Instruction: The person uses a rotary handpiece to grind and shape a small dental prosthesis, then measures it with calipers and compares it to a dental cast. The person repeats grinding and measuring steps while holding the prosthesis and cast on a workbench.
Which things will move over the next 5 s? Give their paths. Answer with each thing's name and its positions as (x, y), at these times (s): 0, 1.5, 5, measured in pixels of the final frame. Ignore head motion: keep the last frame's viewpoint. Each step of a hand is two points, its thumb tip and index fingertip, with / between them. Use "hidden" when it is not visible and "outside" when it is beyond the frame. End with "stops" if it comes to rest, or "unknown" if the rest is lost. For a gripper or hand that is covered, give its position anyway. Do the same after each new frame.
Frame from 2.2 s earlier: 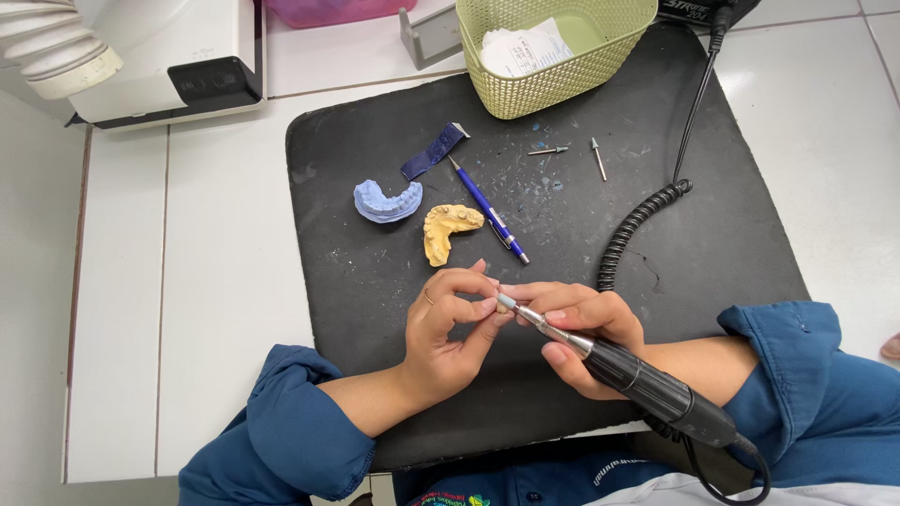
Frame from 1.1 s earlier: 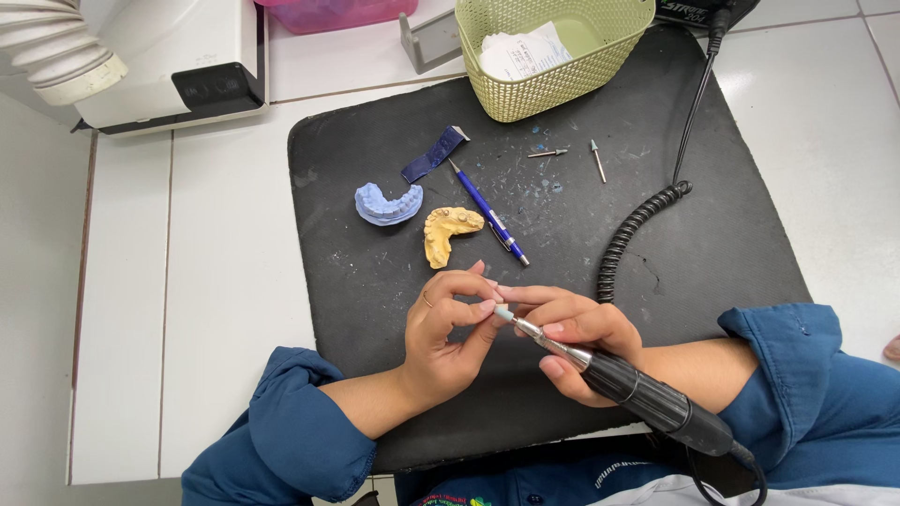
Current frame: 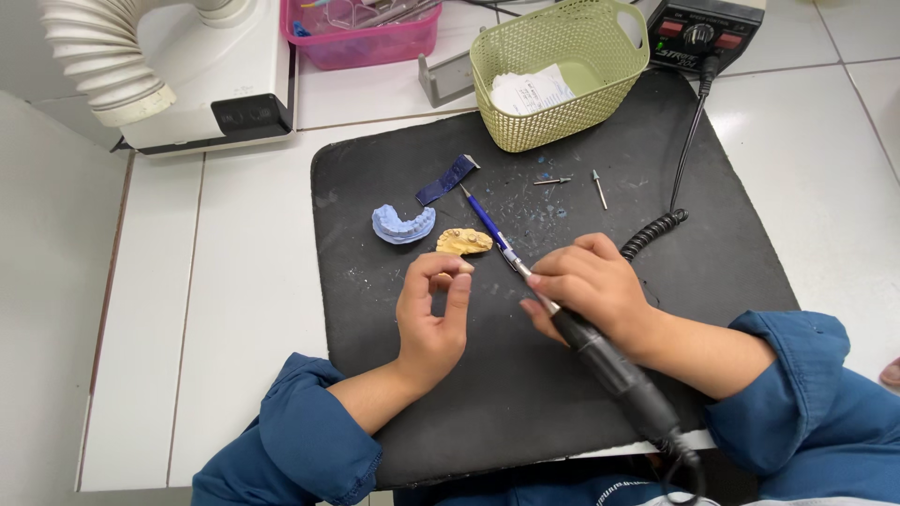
black rotary handpiece: (605, 358) (521, 354) (521, 354)
left hand: (466, 277)/(459, 260) (470, 276)/(478, 261) (460, 282)/(463, 260)
right hand: (528, 302)/(536, 285) (602, 177)/(595, 183) outside

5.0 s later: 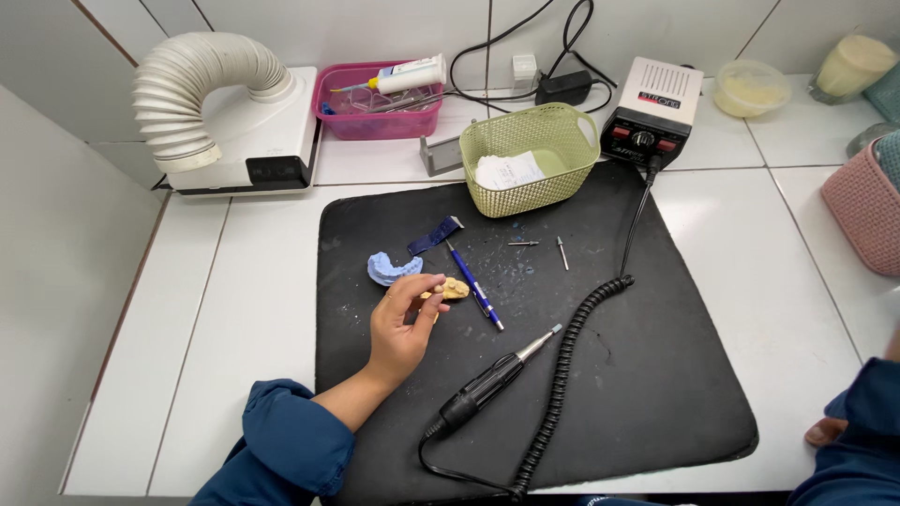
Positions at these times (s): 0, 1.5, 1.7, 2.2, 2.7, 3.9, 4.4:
small dental prosthesis: (440, 292) (444, 280) stops
left hand: (439, 297)/(442, 278) (441, 288)/(449, 270) (436, 286)/(447, 269) (435, 286)/(444, 268) (430, 281)/(438, 266) (435, 283)/(445, 272) (435, 285)/(443, 274)
right hand: outside (495, 296)/(491, 269) (493, 298)/(488, 269) (484, 313)/(483, 268) (492, 293)/(489, 283) (496, 297)/(489, 292) (496, 296)/(488, 293)

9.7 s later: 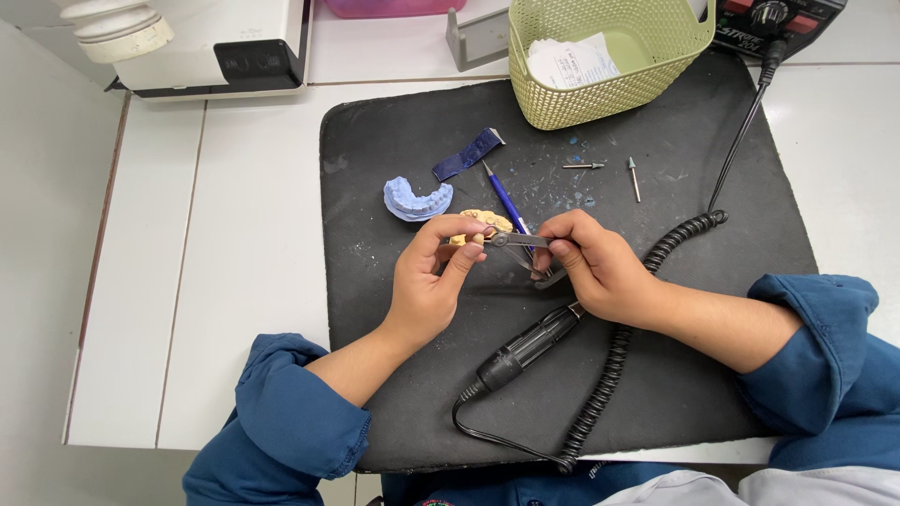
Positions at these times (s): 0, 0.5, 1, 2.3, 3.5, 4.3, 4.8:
black rotary handpiece: (532, 342) (532, 342) (532, 342) (532, 342) (532, 342) (546, 323) (670, 279)
small dental prosthesis: (478, 239) (478, 235) (477, 235) (482, 246) (483, 248) (477, 242) (491, 256)
metal calipers: (523, 247) (523, 247) (523, 246) (522, 249) (566, 169) (587, 173) (587, 173)
left hand: (477, 248)/(482, 230) (476, 246)/(477, 229) (477, 246)/(476, 227) (482, 254)/(480, 236) (483, 252)/(475, 242) (476, 248)/(467, 235) (491, 266)/(492, 244)
right hand: (553, 246)/(543, 242) (552, 249)/(543, 241) (553, 245)/(541, 239) (553, 254)/(545, 246) (579, 184)/(581, 166) (561, 313)/(537, 300) (639, 298)/(643, 221)

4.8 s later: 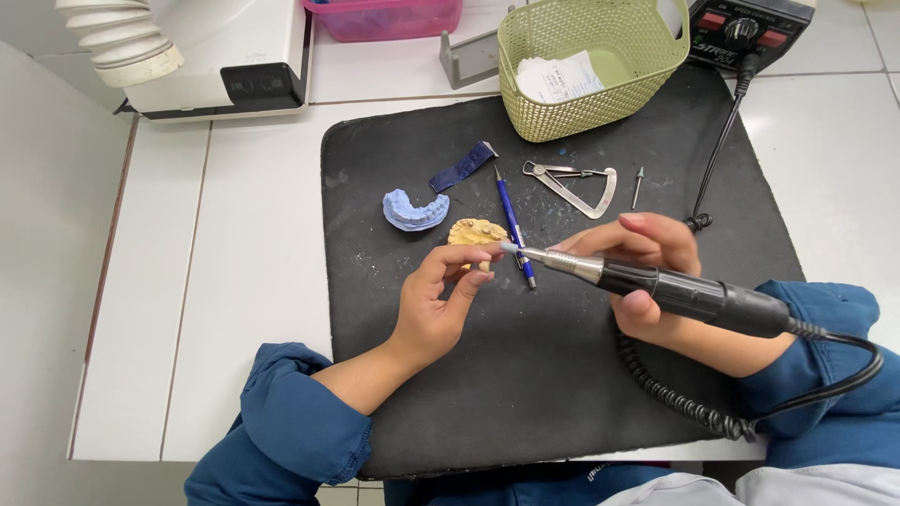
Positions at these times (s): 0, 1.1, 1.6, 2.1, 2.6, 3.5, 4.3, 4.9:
black rotary handpiece: (658, 287) (634, 333) stops
small dental prosthesis: (485, 266) (505, 284) stops
left hand: (486, 275)/(487, 254) (501, 294)/(506, 275) stops
right hand: (629, 305)/(630, 230) (571, 322)/(567, 288) (564, 325)/(559, 297) stops

